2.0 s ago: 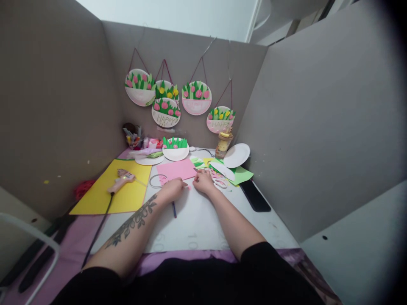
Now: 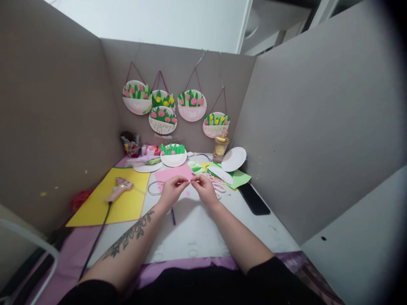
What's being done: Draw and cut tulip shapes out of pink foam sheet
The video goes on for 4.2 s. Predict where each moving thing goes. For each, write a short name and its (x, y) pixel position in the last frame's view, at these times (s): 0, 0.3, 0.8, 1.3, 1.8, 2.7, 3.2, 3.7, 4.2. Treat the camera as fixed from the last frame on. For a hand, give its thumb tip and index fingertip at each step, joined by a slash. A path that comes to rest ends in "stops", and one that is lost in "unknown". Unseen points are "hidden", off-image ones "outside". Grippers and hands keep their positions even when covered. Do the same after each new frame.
left hand: (189, 182)/(187, 182) (190, 182)/(188, 181) (190, 182)/(188, 181) (191, 182)/(188, 182) (190, 183)/(188, 182) (187, 179)/(176, 178) (189, 181)/(178, 180) (192, 184)/(189, 186) (189, 184)/(188, 187)
right hand: (192, 182)/(192, 181) (192, 181)/(193, 181) (192, 181)/(193, 181) (192, 181)/(194, 182) (193, 182)/(194, 183) (197, 178)/(202, 176) (193, 181)/(194, 185) stops

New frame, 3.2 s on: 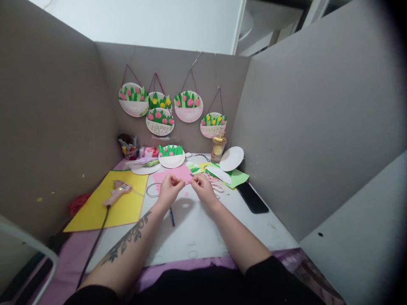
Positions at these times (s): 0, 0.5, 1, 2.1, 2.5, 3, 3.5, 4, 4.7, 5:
white-handled scissors: (214, 187) (214, 187) (214, 187) (214, 187) (214, 187) (214, 187) (214, 187) (214, 187) (207, 180) (204, 172)
small pink foam cutout: (188, 182) (189, 184) (189, 184) (189, 185) (189, 184) (188, 184) (189, 183) (182, 181) (181, 180) (179, 178)
left hand: (186, 182)/(176, 181) (190, 185)/(187, 187) (187, 185)/(186, 188) (187, 187)/(186, 191) (184, 186)/(184, 188) (186, 184)/(185, 188) (187, 184)/(186, 186) (184, 179)/(182, 182) (181, 178)/(179, 179) (178, 176)/(176, 177)
right hand: (191, 182)/(192, 186) (191, 184)/(192, 187) (191, 184)/(192, 186) (191, 187)/(192, 189) (194, 185)/(195, 187) (194, 184)/(194, 187) (192, 183)/(194, 186) (203, 184)/(202, 186) (211, 188)/(215, 188) (202, 187)/(202, 185)

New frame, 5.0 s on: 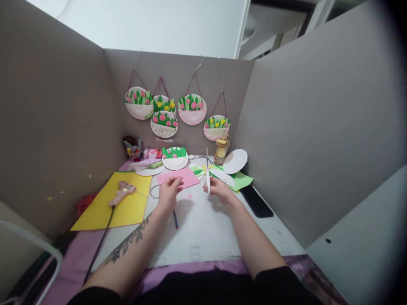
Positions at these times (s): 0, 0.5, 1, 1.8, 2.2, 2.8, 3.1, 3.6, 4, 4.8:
white-handled scissors: (208, 174) (186, 188) (184, 191) (183, 190) (184, 190) (185, 190) (204, 182) (210, 181) (212, 186) (212, 186)
small pink foam cutout: (182, 180) (175, 176) (174, 177) (174, 176) (173, 176) (173, 174) (175, 174) (189, 184) (194, 187) (191, 188)
left hand: (182, 178)/(180, 179) (174, 175)/(171, 177) (173, 175)/(169, 177) (174, 174)/(170, 176) (173, 173)/(166, 176) (173, 173)/(164, 174) (177, 177)/(174, 173) (190, 183)/(185, 181) (198, 193)/(193, 185) (190, 193)/(192, 188)
right hand: (206, 189)/(206, 187) (188, 203)/(190, 200) (186, 206)/(189, 203) (186, 205)/(189, 203) (188, 205)/(190, 203) (189, 205)/(193, 202) (205, 192)/(210, 188) (212, 184)/(212, 184) (194, 187)/(194, 189) (193, 196)/(192, 190)

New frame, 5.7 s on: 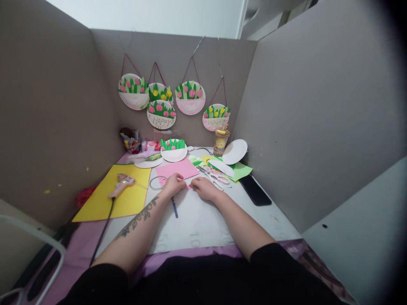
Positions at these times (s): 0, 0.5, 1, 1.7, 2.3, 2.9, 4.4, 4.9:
left hand: (185, 186)/(183, 179) (186, 186)/(183, 181) (186, 186)/(184, 182) (187, 186)/(184, 183) (181, 184)/(184, 181) (187, 191)/(187, 192) stops

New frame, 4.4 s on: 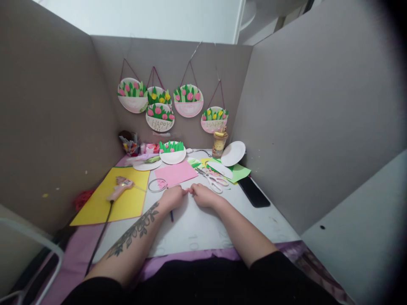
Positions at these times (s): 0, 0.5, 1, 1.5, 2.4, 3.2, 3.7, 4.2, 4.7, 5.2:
blue pencil: (172, 215) (172, 215) (172, 215) (172, 215) (172, 215) (172, 215) (172, 215) (172, 215) (176, 197) (188, 174)
left hand: (185, 193)/(186, 195) (184, 194)/(186, 195) (184, 193)/(186, 195) (183, 192)/(189, 192) (187, 193)/(187, 194) (186, 193)/(186, 194) (185, 195)/(186, 197) (163, 189)/(169, 188) (171, 194)/(172, 194) (164, 184)/(165, 182)
right hand: (196, 195)/(191, 193) (197, 197)/(192, 194) (197, 196)/(192, 194) (197, 197)/(192, 194) (196, 196)/(192, 194) (198, 194)/(193, 191) (196, 194)/(191, 190) (200, 181)/(197, 178) (182, 202)/(176, 192) (192, 177)/(190, 176)

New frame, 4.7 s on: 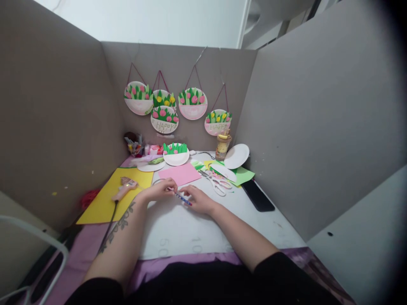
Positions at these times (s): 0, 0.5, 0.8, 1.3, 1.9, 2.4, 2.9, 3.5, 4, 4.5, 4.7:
pink foam sheet: (179, 175) (179, 175) (176, 177) (174, 174) (196, 158) (181, 182) (184, 191) (188, 188) stops
blue pencil: (182, 198) (195, 175) (181, 174) (179, 167) (208, 155) (190, 181) (193, 186) (182, 191) (182, 193) (181, 197) (180, 198)
left hand: (175, 195)/(176, 195) (168, 185)/(168, 183) (170, 187)/(169, 187) (165, 187)/(167, 189) (157, 175)/(157, 174) (170, 183)/(166, 173) (169, 196)/(172, 190) (170, 202)/(173, 192) stops
right hand: (186, 203)/(180, 193) (195, 179)/(193, 178) (191, 181)/(188, 182) (186, 171)/(184, 174) (211, 162)/(209, 161) (194, 185)/(192, 186) (194, 188)/(196, 192) (178, 186)/(174, 196) (172, 202)/(178, 200) stops

